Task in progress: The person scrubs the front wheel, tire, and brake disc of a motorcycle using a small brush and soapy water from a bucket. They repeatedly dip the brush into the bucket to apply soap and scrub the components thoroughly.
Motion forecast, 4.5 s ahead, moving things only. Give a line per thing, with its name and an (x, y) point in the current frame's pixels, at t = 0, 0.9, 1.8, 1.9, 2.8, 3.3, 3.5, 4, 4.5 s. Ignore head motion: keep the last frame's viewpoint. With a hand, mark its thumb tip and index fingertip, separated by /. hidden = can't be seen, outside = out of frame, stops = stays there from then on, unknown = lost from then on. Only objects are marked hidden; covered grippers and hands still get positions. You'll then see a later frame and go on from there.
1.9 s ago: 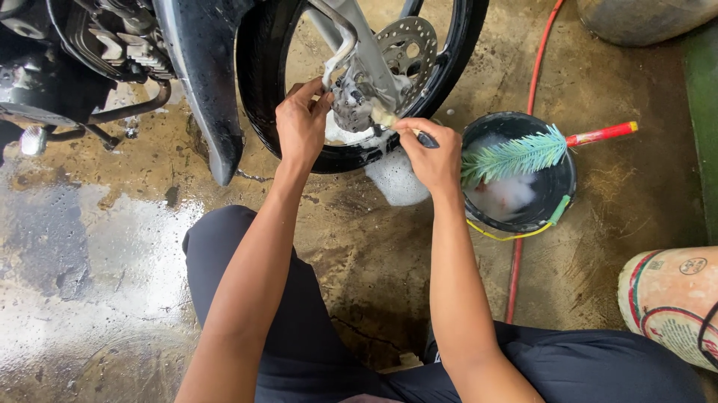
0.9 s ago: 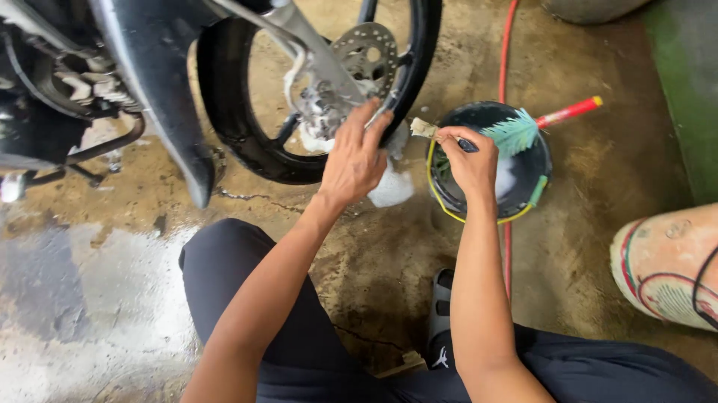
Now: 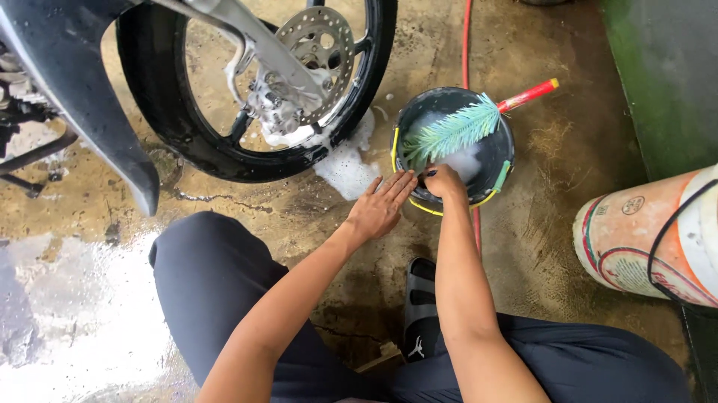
small black-handled paintbrush: (429, 175) (370, 135) (313, 157) (317, 152) (312, 150) (319, 149) (329, 150) (323, 151) (322, 149)
left hand: (393, 216)/(411, 180) (301, 172)/(296, 137) (229, 169)/(185, 127) (223, 169)/(164, 122) (231, 177)/(161, 129) (215, 169)/(148, 129) (201, 168)/(146, 128) stops
right hand: (431, 178)/(432, 173) (382, 134)/(380, 126) (311, 162)/(306, 151) (317, 160)/(313, 148) (310, 156)/(303, 153) (320, 156)/(313, 146) (328, 156)/(321, 149) (322, 155)/(317, 152) (322, 153)/(318, 146)

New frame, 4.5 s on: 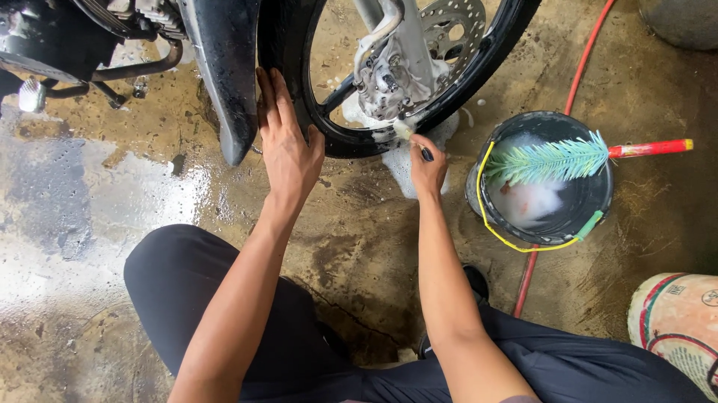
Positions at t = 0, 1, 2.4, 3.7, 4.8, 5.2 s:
small black-handled paintbrush: (415, 141) (408, 145) (400, 148) (412, 143) (394, 149) (400, 147)
right hand: (413, 146)/(411, 137) (408, 148)/(406, 142) (398, 149)/(398, 144) (412, 147)/(408, 138) (394, 153)/(393, 145) (396, 149)/(395, 140)

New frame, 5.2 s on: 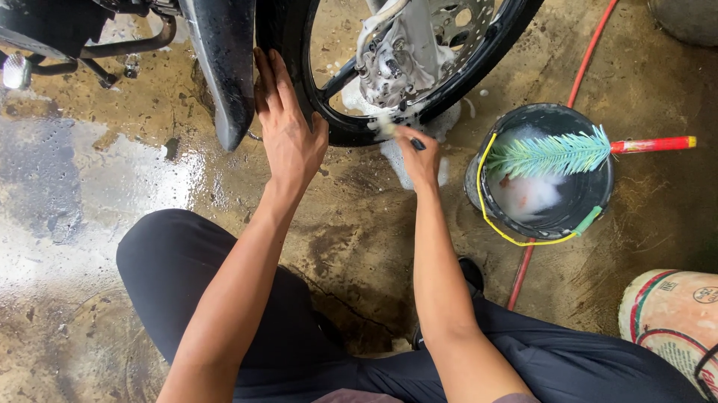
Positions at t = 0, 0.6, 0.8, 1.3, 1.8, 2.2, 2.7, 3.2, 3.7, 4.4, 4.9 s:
small black-handled paintbrush: (402, 135) (393, 137) (388, 135) (389, 136) (391, 135) (399, 132) (390, 133) stops
right hand: (397, 137)/(396, 127) (389, 137)/(389, 132) (382, 139)/(381, 132) (383, 138)/(383, 130) (390, 137)/(388, 131) (388, 132)/(391, 126) (380, 134)/(384, 126) (375, 137)/(378, 129) (384, 136)/(384, 127) (380, 133)/(382, 125) (380, 137)/(380, 131)

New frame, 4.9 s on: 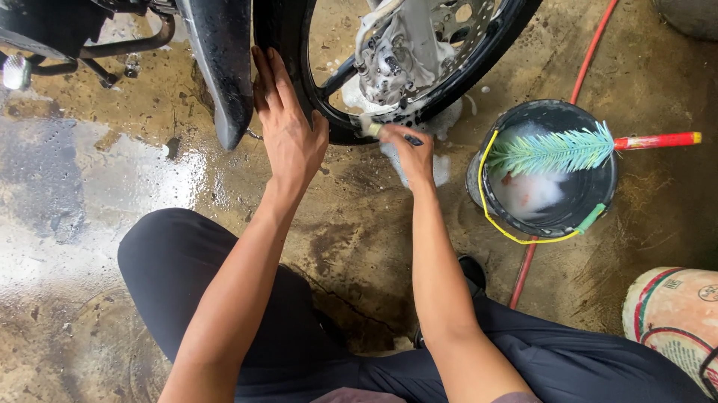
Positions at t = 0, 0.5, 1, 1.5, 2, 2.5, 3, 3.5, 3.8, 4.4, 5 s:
small black-handled paintbrush: (392, 134) (388, 135) (387, 135) (391, 137) (384, 134) (388, 132) (388, 131) (377, 134) (375, 136) (384, 132) (376, 132)
right hand: (382, 136)/(382, 130) (380, 135)/(380, 127) (384, 135)/(380, 128) (383, 136)/(383, 134) (377, 135)/(377, 128) (386, 134)/(384, 125) (386, 137)/(381, 125) (370, 136)/(369, 127) (369, 139)/(365, 128) (378, 135)/(377, 127) (373, 133)/(370, 124)

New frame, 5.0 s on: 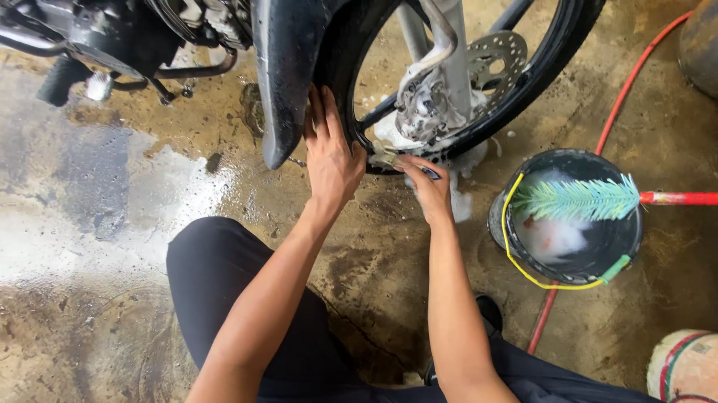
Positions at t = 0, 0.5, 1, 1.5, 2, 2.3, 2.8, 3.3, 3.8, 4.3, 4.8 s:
small black-handled paintbrush: (406, 166) (411, 167) (412, 169) (448, 174) (590, 221) (538, 240) (533, 231) (562, 227) (518, 189) (443, 171) (433, 173)
left hand: (357, 149)/(327, 92) (356, 150)/(329, 95) (357, 154)/(330, 97) (408, 183)/(418, 129) (471, 222)/(505, 182) (495, 255)/(530, 231) (498, 249)/(525, 232) (483, 262)/(524, 242) (423, 202)/(448, 164) (373, 150)/(368, 99) (373, 151)/(353, 95)
right hand: (404, 166)/(401, 158) (407, 169)/(404, 158) (411, 173)/(409, 163) (450, 179)/(447, 168) (588, 220)/(591, 212) (532, 243)/(533, 237) (527, 231)/(532, 233) (563, 230)/(562, 222) (520, 194)/(522, 181) (441, 173)/(442, 164) (432, 176)/(427, 163)

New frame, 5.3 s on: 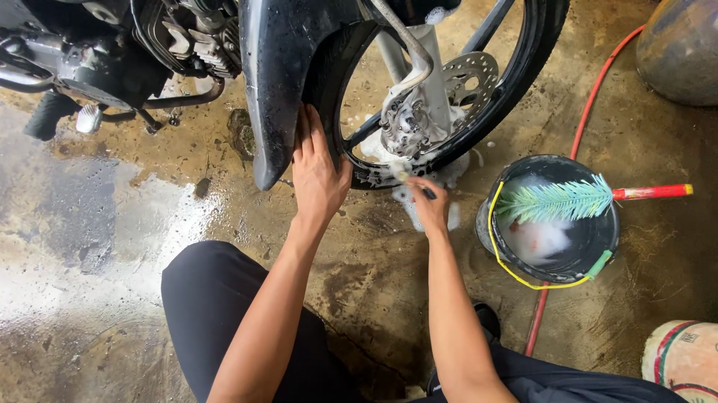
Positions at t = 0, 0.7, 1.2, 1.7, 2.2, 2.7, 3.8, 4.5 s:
small black-handled paintbrush: (415, 184) (417, 181) (403, 183) (399, 182) (399, 179) (388, 176) stops
left hand: (345, 161)/(313, 111) (345, 163)/(313, 111) (347, 163)/(313, 111) (342, 167)/(313, 111) (333, 171)/(313, 111) stops
right hand: (413, 189)/(409, 180) (412, 183)/(408, 177) (398, 186)/(393, 178) (392, 186)/(390, 180) (397, 185)/(391, 176) (379, 176)/(373, 168) stops

